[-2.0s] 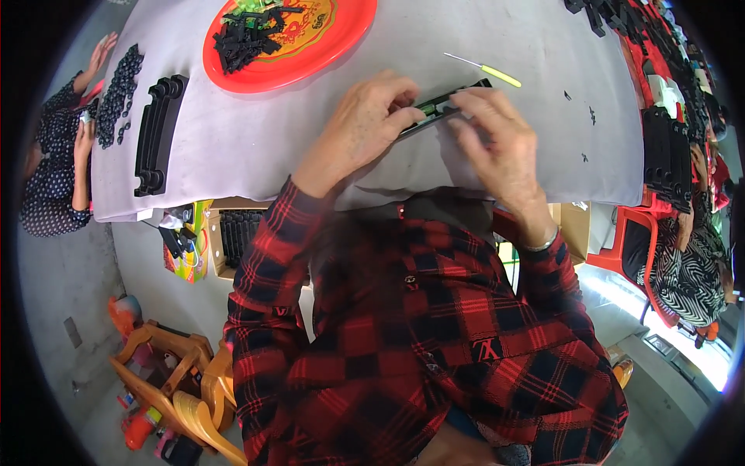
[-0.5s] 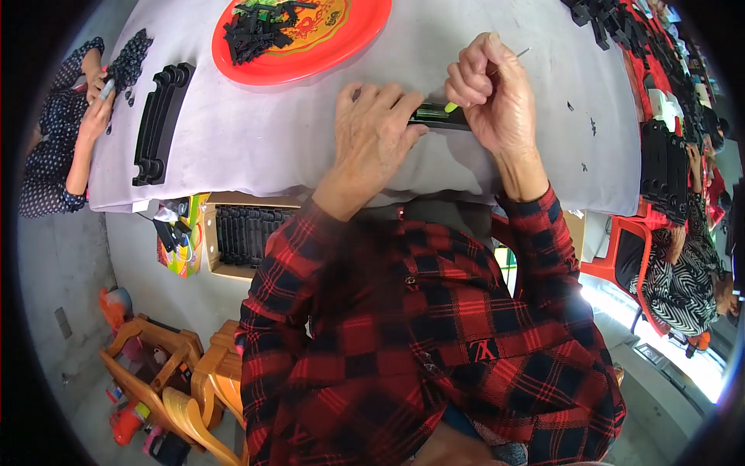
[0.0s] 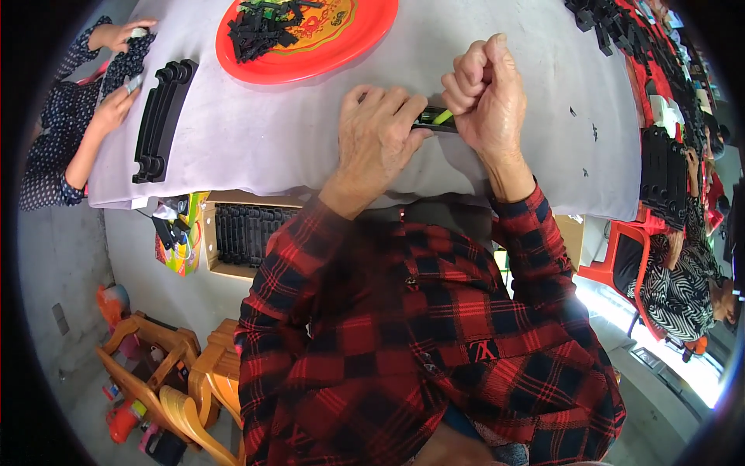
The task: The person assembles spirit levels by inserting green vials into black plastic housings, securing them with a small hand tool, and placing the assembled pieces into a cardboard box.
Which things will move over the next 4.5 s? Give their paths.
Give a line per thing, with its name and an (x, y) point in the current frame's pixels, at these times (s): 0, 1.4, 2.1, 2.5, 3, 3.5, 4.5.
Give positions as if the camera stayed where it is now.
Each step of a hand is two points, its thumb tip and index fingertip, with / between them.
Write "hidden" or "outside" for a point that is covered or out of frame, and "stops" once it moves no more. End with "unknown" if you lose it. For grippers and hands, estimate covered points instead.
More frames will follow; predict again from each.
yellow-green handled pick tool: (456, 107) (467, 105) (468, 106) (465, 109) (461, 111) (440, 109) hidden
right hand: (500, 36)/(477, 79) (515, 36)/(491, 90) (494, 40)/(481, 93) (509, 44)/(487, 96) (490, 43)/(478, 96) (470, 44)/(459, 94) (517, 44)/(528, 54)

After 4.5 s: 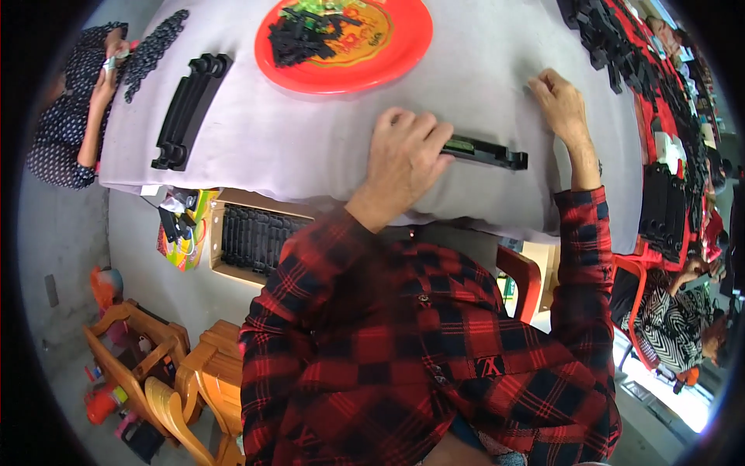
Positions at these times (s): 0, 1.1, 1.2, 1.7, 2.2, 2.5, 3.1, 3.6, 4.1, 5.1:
small black plastic cover strip: hidden (348, 17) (347, 19) (416, 44) (445, 127) (451, 135) (464, 148) (459, 148) (461, 153) (468, 157)
left hand: (446, 160)/(449, 132) (451, 158)/(451, 132) (451, 158)/(452, 132) (454, 156)/(450, 127) (437, 131)/(433, 108) (432, 135)/(430, 115) (445, 155)/(445, 124) (440, 152)/(439, 128) (450, 168)/(449, 135) (453, 173)/(448, 152)
right hand: (531, 79)/(540, 88) (344, 25)/(351, 18) (346, 26)/(354, 19) (424, 48)/(420, 49) (454, 126)/(450, 127) (470, 129)/(463, 131) (480, 143)/(475, 138) (479, 143)/(475, 142) (485, 149)/(484, 153) (487, 151)/(487, 159)

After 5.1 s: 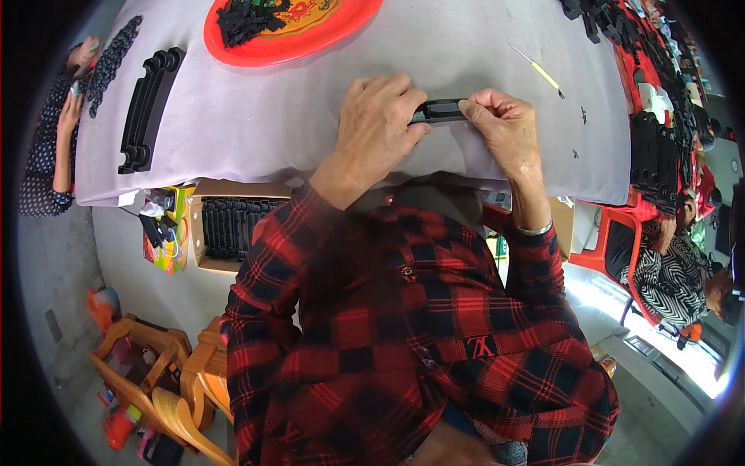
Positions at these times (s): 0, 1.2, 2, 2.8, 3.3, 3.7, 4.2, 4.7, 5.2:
left hand: (427, 128)/(420, 106) (426, 130)/(423, 102) (432, 132)/(435, 100) (420, 128)/(433, 118) (416, 132)/(434, 116) (419, 133)/(435, 113) (419, 131)/(433, 115) (417, 130)/(429, 110) (416, 131)/(424, 113)
right hand: (462, 103)/(464, 112) (466, 99)/(469, 107) (474, 98)/(475, 109) (465, 97)/(467, 104) (444, 124)/(463, 104) (453, 135)/(469, 103) (446, 130)/(443, 111) stops

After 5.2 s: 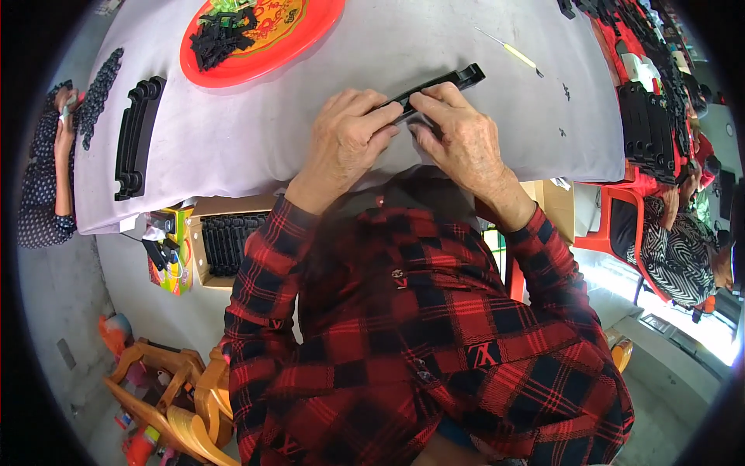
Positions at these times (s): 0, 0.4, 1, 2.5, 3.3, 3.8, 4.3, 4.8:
long black plastic level housing: (407, 104) (405, 103) (404, 101) (422, 99) (423, 103) (420, 106) (423, 103) (429, 100)
left hand: (392, 130)/(397, 110) (391, 129)/(399, 110) (392, 129)/(397, 105) (404, 127)/(422, 107) (404, 124)/(423, 108) (402, 134)/(428, 105) (406, 123)/(426, 107) (405, 126)/(424, 106)
right hand: (420, 124)/(415, 103) (424, 124)/(409, 106) (428, 126)/(407, 104) (463, 112)/(443, 89) (454, 116)/(444, 96) (447, 120)/(437, 104) (452, 117)/(441, 102) (513, 59)/(510, 43)

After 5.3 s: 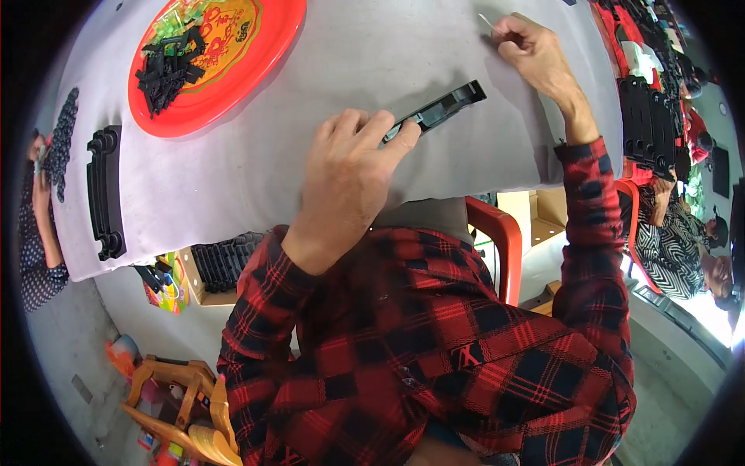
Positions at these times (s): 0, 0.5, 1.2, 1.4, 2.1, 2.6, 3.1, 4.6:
yellow-green handled pick tool: (506, 38) (466, 116) (441, 127) (434, 133) (477, 134) (428, 150) (452, 123) (469, 104)
right hand: (512, 46)/(501, 37) (522, 43)/(495, 41) (540, 64)/(454, 29) (454, 84)/(431, 78) (617, 100)/(524, 28) (532, 151)/(467, 31) (571, 64)/(488, 106) (557, 39)/(512, 81)

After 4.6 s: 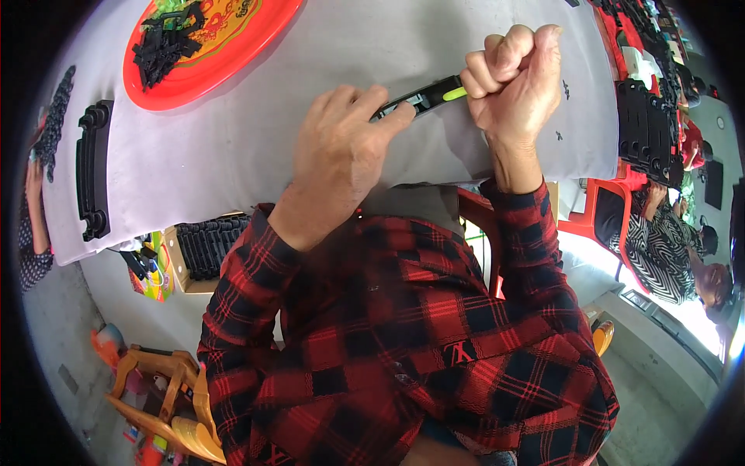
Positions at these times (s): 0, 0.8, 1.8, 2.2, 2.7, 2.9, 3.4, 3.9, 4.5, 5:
yellow-green handled pick tool: (468, 89) (436, 85) (443, 83) (445, 83) (443, 83) (446, 83) (440, 87) (451, 77) (438, 87) (434, 86)
right hand: (559, 31)/(513, 68) (511, 11)/(465, 73) (518, 15)/(482, 61) (520, 8)/(478, 64) (519, 6)/(482, 67) (524, 1)/(485, 59) (515, 10)/(479, 70) outside/(461, 59) outside/(466, 59) outside/(453, 64)

